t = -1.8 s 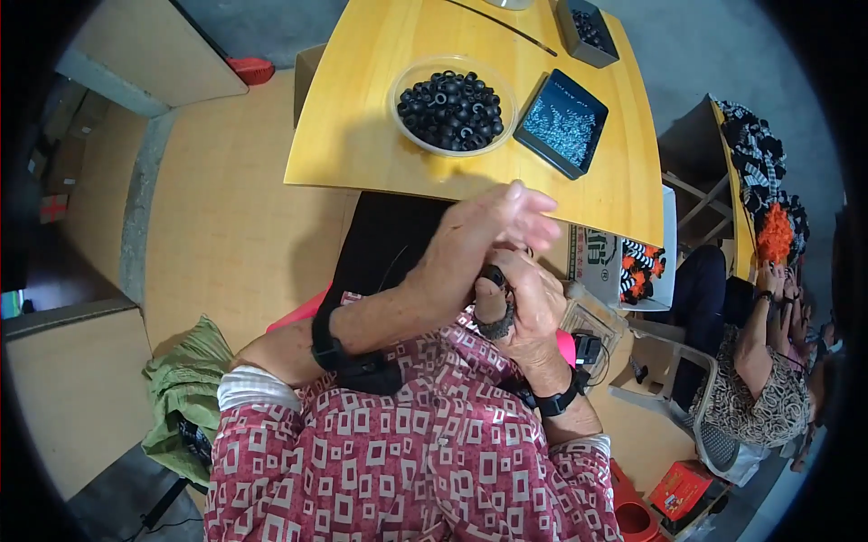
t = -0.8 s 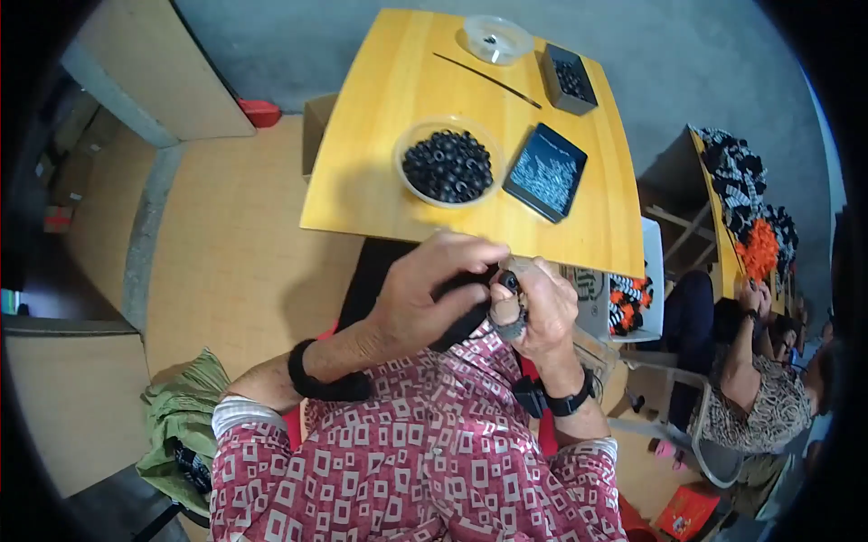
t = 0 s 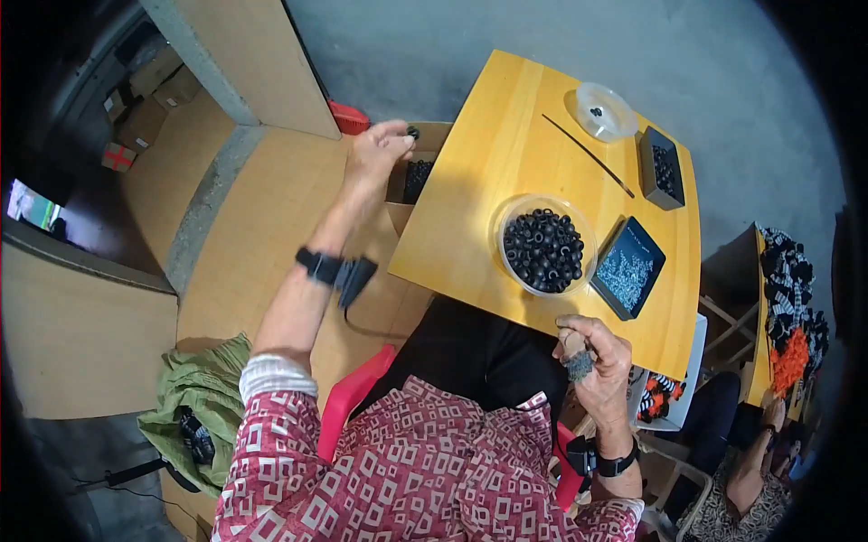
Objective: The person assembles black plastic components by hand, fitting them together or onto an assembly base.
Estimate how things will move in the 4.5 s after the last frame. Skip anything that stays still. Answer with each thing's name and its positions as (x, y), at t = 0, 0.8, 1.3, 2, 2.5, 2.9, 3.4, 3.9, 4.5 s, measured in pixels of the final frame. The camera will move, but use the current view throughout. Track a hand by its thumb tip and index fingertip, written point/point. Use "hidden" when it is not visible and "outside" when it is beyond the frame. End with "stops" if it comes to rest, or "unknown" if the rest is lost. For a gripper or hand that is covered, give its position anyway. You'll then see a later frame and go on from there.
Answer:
left hand: (405, 133)/(399, 126) (489, 266)/(500, 253) (499, 267)/(511, 255) (500, 264)/(509, 253) (528, 268)/(536, 258) (530, 282)/(535, 272) (537, 309)/(546, 294) (535, 320)/(545, 305) (548, 322)/(555, 303)
right hand: (564, 337)/(560, 327) (564, 245)/(553, 229) (547, 247)/(537, 237) (555, 247)/(535, 232) (543, 289)/(545, 272) (548, 307)/(550, 286) (649, 258)/(645, 246) (641, 246)/(638, 230) (629, 246)/(627, 232)

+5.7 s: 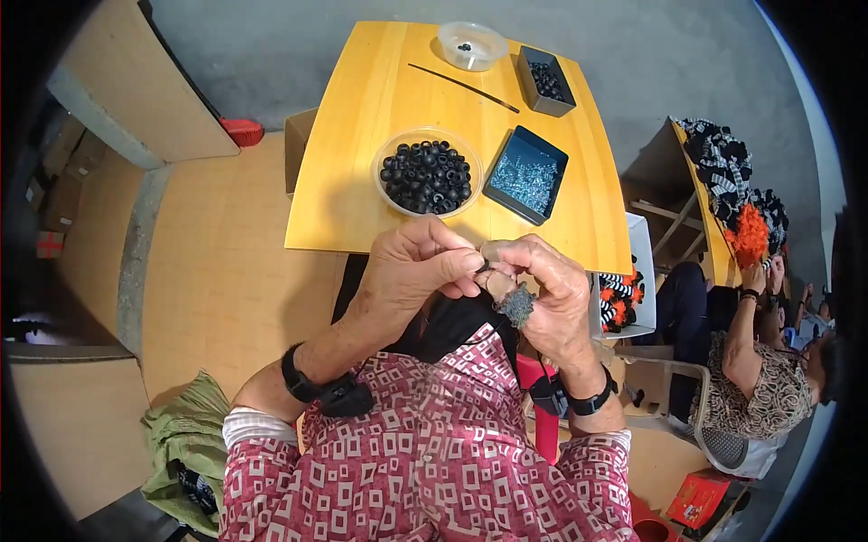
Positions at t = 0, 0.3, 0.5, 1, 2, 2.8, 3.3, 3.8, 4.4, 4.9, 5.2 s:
black round hollow plastic shell: (484, 264) (488, 261) (477, 257) (478, 266) (473, 267) (467, 271) (458, 278) (451, 272) (448, 270) (447, 269) (443, 266)
left hand: (466, 255)/(468, 254) (472, 263)/(477, 256) (469, 268)/(474, 251) (469, 278)/(472, 256) (461, 269)/(467, 255) (454, 275)/(460, 262) (445, 279)/(455, 267) (438, 274)/(452, 262) (436, 271)/(447, 261) stops
right hand: (488, 283)/(488, 261) (494, 279)/(498, 254) (491, 274)/(492, 257) (501, 283)/(502, 266) (507, 273)/(513, 254) (494, 281)/(492, 262) (473, 303)/(468, 276) (486, 154)/(482, 146) (441, 170)/(421, 158) (440, 176)/(415, 167) (439, 176)/(422, 170)

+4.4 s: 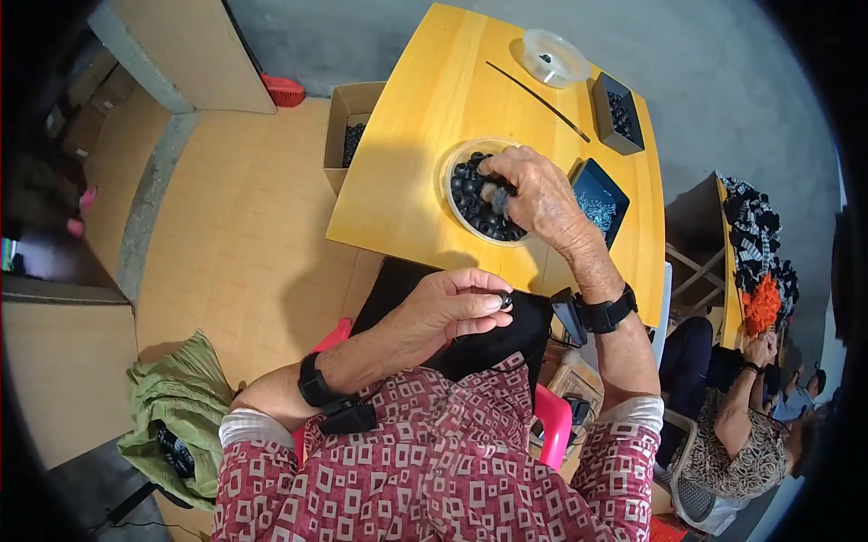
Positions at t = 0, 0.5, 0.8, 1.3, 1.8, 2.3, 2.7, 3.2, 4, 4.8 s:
black round hollow plastic shell: (505, 299) (503, 299) (500, 294) (496, 273) (533, 301) (547, 316) (542, 309) (544, 313) stops
small black plastic insert: hidden hidden hidden (520, 235) (554, 297) (563, 315) (561, 309) (556, 310) (557, 312) (571, 315)
left hand: (494, 300)/(504, 288) (492, 298)/(503, 289) (490, 295)/(500, 284) (483, 276)/(493, 259) (518, 303)/(528, 283) (536, 317)/(545, 300) (527, 308)/(541, 293) (529, 313)/(542, 295) (527, 314)/(537, 298) (532, 318)/(542, 304)
right hand: (510, 187)/(492, 169) (506, 192)/(483, 177) (505, 193)/(491, 182) (520, 249)/(530, 230) (551, 316)/(563, 294) (560, 331)/(571, 310) (559, 327)/(571, 306) (556, 324)/(567, 308) (560, 328)/(560, 310) (570, 325)/(579, 308)

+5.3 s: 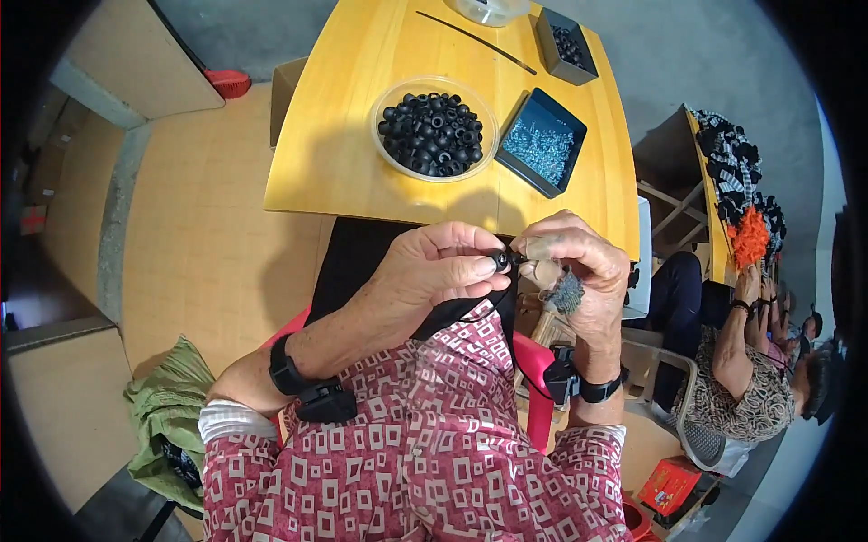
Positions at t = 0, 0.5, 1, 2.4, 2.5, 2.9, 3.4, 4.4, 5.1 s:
black round hollow plastic shell: (499, 260) (500, 260) (490, 258) (490, 278) (491, 274) (491, 271) (469, 265) (501, 254) (488, 268)
left hand: (485, 262)/(496, 246) (482, 263)/(494, 247) (475, 255)/(486, 245) (481, 270)/(488, 267) (482, 268)/(487, 266) (468, 222)/(479, 235) (498, 194)/(545, 233) (490, 262)/(501, 253) (484, 284)/(495, 266)
right hand: (521, 279)/(527, 253) (512, 277)/(520, 255) (486, 277)/(496, 246) (509, 285)/(497, 250) (506, 287)/(499, 250) (482, 280)/(505, 257) (468, 275)/(479, 253) (494, 261)/(520, 234) (510, 284)/(504, 255)

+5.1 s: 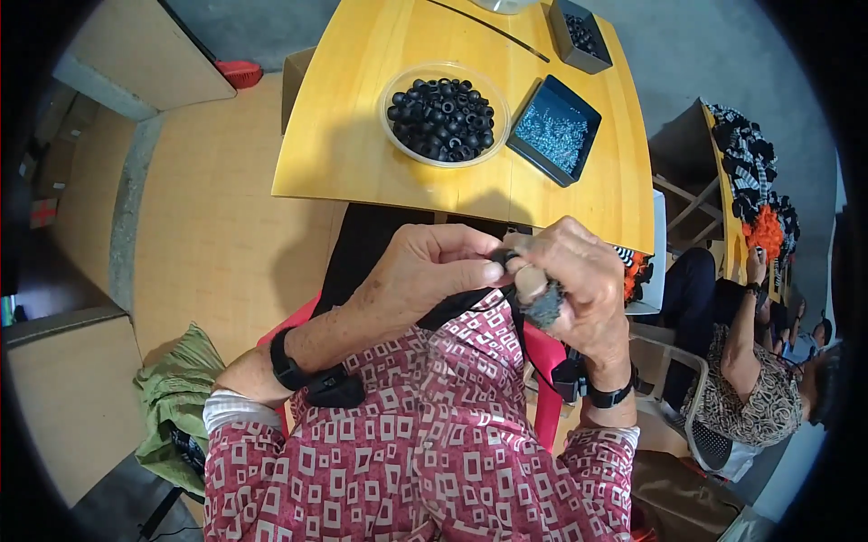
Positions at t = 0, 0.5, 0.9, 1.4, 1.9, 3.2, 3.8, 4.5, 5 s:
left hand: (497, 275)/(509, 257) (503, 267)/(515, 255) (502, 269)/(515, 254) (502, 268)/(517, 250) (504, 263)/(519, 246) (494, 249)/(508, 255) (456, 294)/(463, 296) (425, 320)/(435, 324) (407, 283)/(422, 288)
right hand: (523, 275)/(518, 246) (526, 261)/(522, 235) (529, 254)/(532, 242) (526, 260)/(534, 242) (527, 259)/(544, 240) (499, 265)/(523, 248) (464, 308)/(443, 294) (438, 294)/(436, 284) (442, 312)/(442, 302)

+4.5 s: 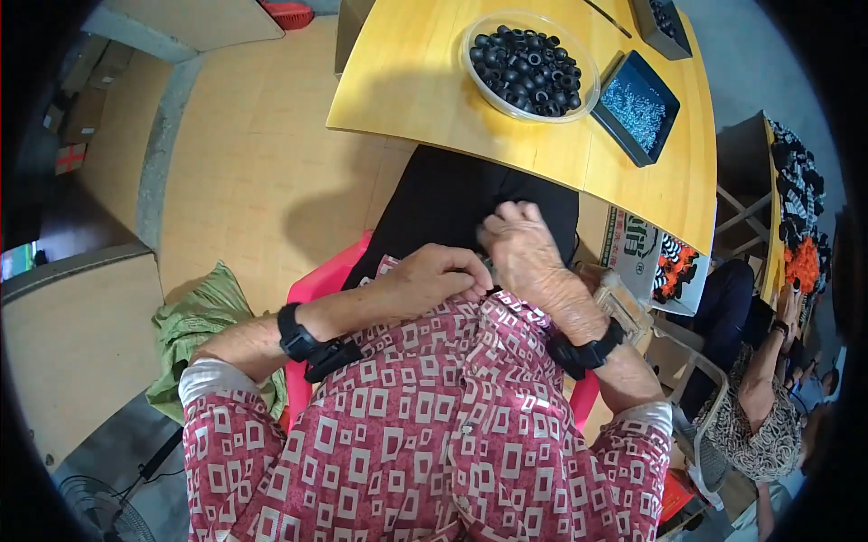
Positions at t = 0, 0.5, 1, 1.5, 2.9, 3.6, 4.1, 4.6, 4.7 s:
left hand: (477, 281)/(486, 287) (466, 239)/(480, 246) (464, 233)/(480, 241) unknown
right hand: (491, 256)/(489, 245) (492, 275)/(492, 265) (500, 293)/(502, 287) (498, 284)/(493, 271) (598, 133)/(599, 110) (563, 196)/(563, 131) (592, 147)/(588, 118) (590, 160)/(590, 139) (588, 163)/(588, 143)

